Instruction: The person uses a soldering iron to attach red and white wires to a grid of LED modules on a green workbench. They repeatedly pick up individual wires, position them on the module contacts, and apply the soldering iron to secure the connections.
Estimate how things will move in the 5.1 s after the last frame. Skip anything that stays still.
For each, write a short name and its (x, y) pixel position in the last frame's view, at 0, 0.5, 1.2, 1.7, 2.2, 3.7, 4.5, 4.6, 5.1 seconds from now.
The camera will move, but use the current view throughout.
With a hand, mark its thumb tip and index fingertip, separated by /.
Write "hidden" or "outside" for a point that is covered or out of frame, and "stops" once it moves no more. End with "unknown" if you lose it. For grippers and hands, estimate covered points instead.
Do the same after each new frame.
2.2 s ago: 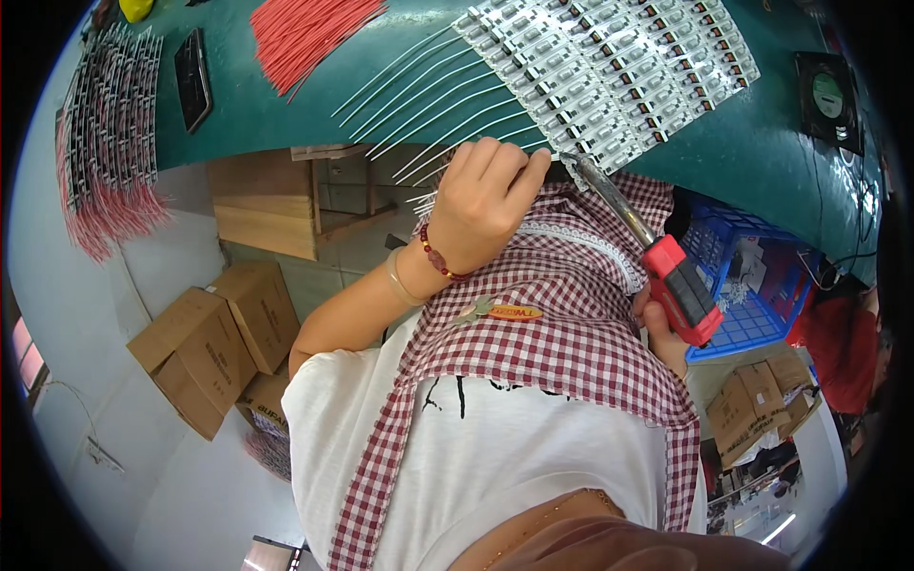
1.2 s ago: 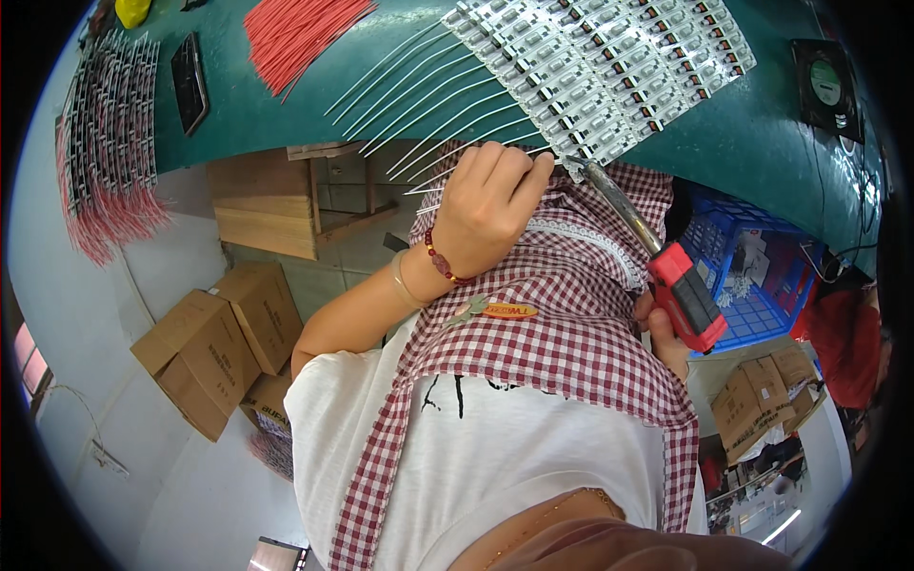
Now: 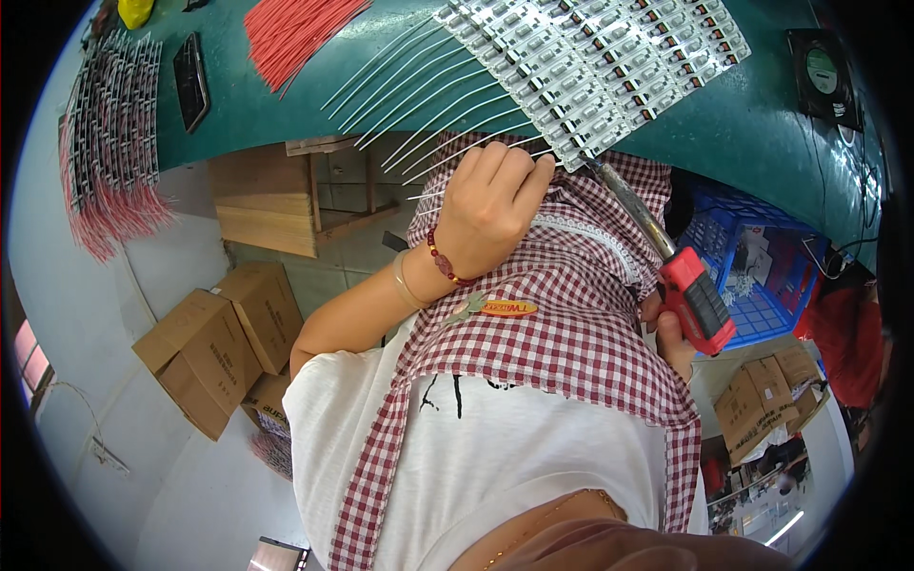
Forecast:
red soldering gun: (683, 271) (730, 230) (753, 154) (758, 154) (762, 153) (747, 152) (736, 142) (734, 145) (694, 123)
small bunch of red wires: hidden hidden hidden (307, 18) (191, 22) (329, 63) (286, 23) (310, 29) (349, 75)
left hand: (527, 182)/(547, 159) (503, 8)/(489, 3) (334, 17)/(327, 1) (330, 4)/outside (183, 10)/outside (364, 37)/(358, 31) (279, 1)/outside outside (384, 67)/(396, 40)
right hand: (649, 315)/(652, 297) (715, 277)/(701, 233) (750, 209)/(721, 172) (755, 206)/(721, 169) (755, 206)/(721, 167) (743, 208)/(704, 169) (735, 202)/(696, 164) (731, 203)/(694, 168) (696, 197)/(658, 153)

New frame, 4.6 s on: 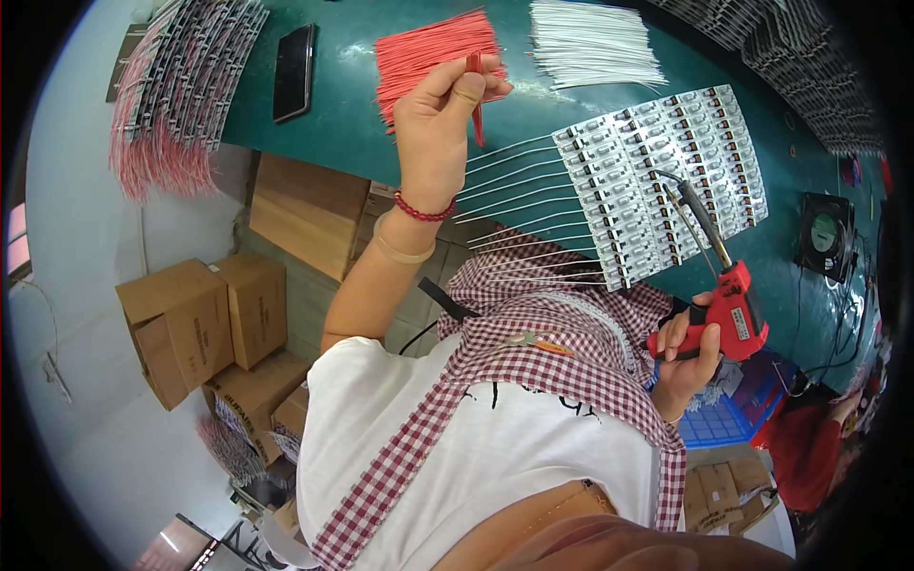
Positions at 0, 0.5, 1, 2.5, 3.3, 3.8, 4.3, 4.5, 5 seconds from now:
red soldering gun: (734, 284) (711, 267) (658, 245) (665, 266) (670, 276) (671, 287) (659, 281) (676, 288) (662, 279)
small bunch of red wires: (477, 103) (487, 152) (491, 175) (495, 178) (505, 190) stops
left hand: (476, 70)/(491, 61) (514, 157)/(535, 142) (531, 174)/(552, 154) (535, 178)/(558, 159) (545, 190)/(566, 171) stops
right hand: (720, 324)/(701, 294) (698, 319)/(680, 280) (640, 290)/(641, 271) (640, 311)/(650, 288) (651, 319)/(648, 296) (641, 328)/(650, 302) (634, 326)/(644, 304) (639, 330)/(647, 307) (636, 325)/(648, 300)

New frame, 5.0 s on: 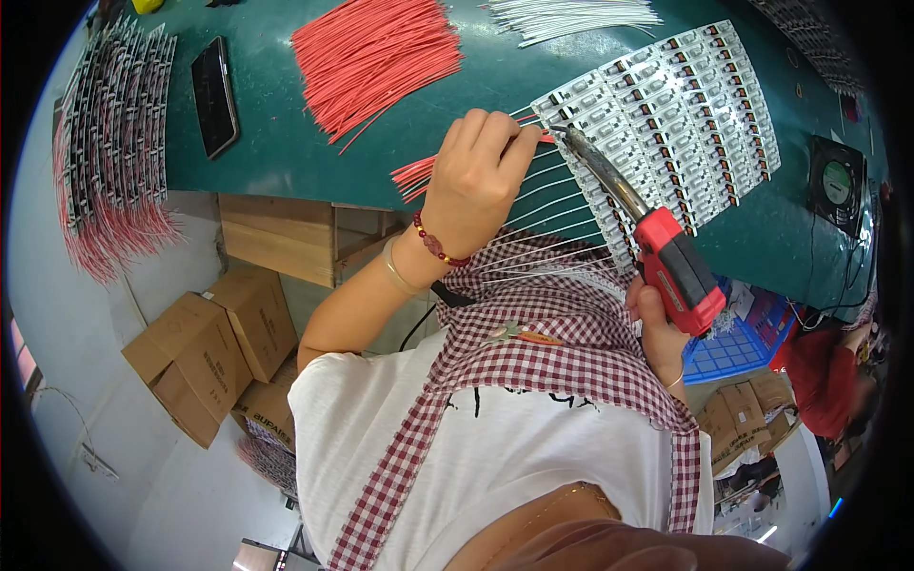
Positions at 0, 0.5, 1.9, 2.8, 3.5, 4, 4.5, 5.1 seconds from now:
red soldering gun: (658, 233) (760, 264) (691, 246) (688, 254) (680, 265) (688, 274) (684, 278) (693, 286)
small bunch of red wires: (466, 158) (468, 154) (499, 168) (504, 171) (510, 181) (510, 182) (518, 190) (516, 191)
left hand: (516, 149)/(535, 132) (515, 149)/(535, 131) (538, 165)/(560, 148) (548, 162)/(570, 145) (554, 180)/(578, 157) (553, 177)/(576, 158) (557, 194)/(585, 171) (559, 190)/(582, 172)
right hand: (635, 288)/(645, 254) (739, 315)/(726, 268) (676, 300)/(666, 262) (655, 302)/(661, 280) (647, 310)/(649, 295) (650, 312)/(654, 299) (653, 321)/(652, 307) (653, 327)/(656, 313)

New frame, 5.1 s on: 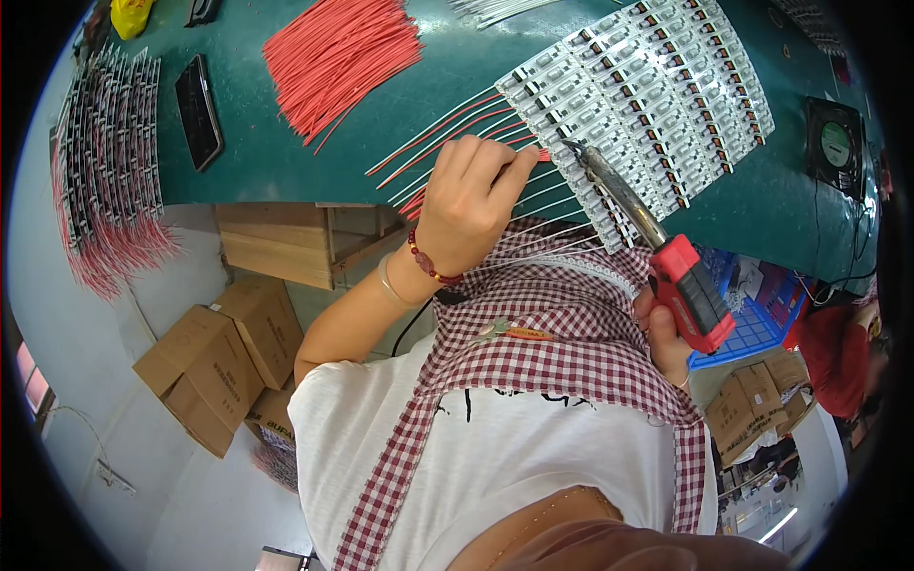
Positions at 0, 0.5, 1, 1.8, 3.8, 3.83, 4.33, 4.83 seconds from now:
red soldering gun: (676, 261) (667, 267) (673, 272) (660, 265) (674, 272) (672, 273) (665, 275) (671, 280)
small bunch of red wires: (467, 178) (475, 187) (474, 186) (477, 189) (480, 198) stops
left hand: (511, 172)/(531, 151) (518, 186)/(540, 159) (519, 180)/(539, 157) (516, 180)/(538, 158) (519, 186)/(541, 166) (523, 189)/(545, 169) unknown

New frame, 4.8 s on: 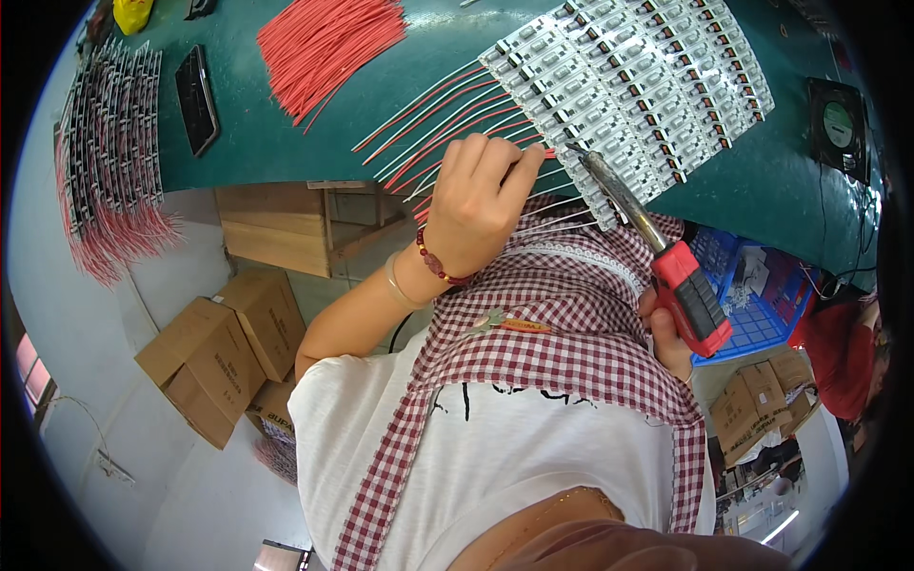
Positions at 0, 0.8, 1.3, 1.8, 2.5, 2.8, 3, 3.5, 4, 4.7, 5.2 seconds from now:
small bunch of red wires: (477, 178) (483, 185) (479, 176) (495, 193) (494, 192) (493, 191) (494, 192) (499, 196) stops
left hand: (519, 168)/(539, 149) (524, 176)/(543, 157) (523, 172)/(540, 155) (532, 188)/(555, 167) (532, 187)/(554, 165) (536, 182)/(554, 163) (537, 186)/(557, 169) (539, 190)/(561, 175) stops

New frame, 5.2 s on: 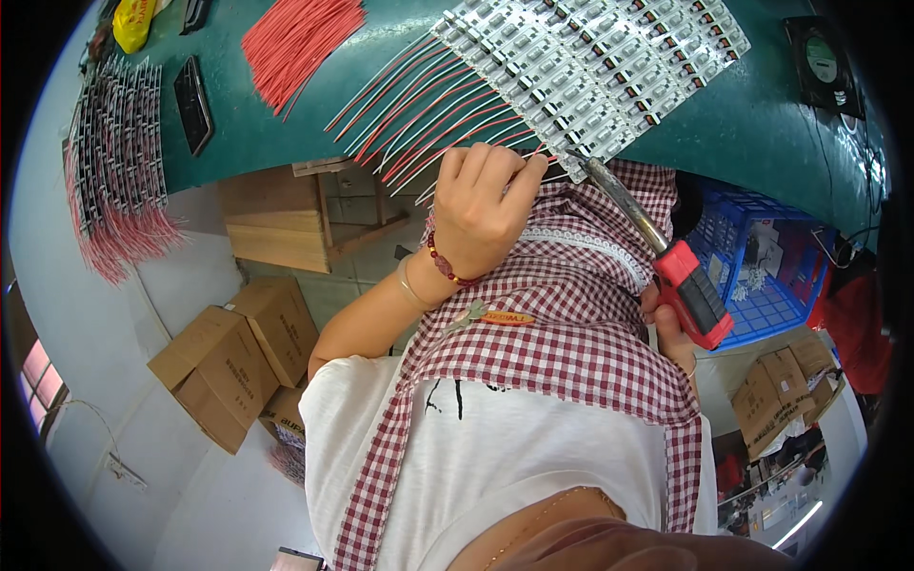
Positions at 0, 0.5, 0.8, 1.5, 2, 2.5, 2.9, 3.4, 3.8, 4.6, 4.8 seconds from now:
red soldering gun: (676, 266) (678, 270) (669, 267) (660, 264) (673, 268) (659, 259) (653, 249) (651, 252) (672, 257) (725, 242) (727, 236)
left hand: (525, 172)/(543, 159) (533, 173)/(542, 166) (531, 167)/(534, 168) (531, 164)/(533, 165) (530, 165)/(532, 165) (523, 155)/(525, 150) (523, 150)/(520, 152) (523, 150)/(518, 151) (525, 150)/(522, 150) (313, 13)/(306, 14) (307, 4)/(301, 3)
right hand: (641, 302)/(646, 292) (647, 309)/(647, 301) (637, 302)/(643, 294) (636, 294)/(642, 290) (641, 297)/(647, 297) (633, 290)/(638, 283) (629, 288)/(635, 276) (632, 295)/(637, 277) (639, 294)/(644, 286) (702, 287)/(693, 239) (706, 284)/(696, 235)

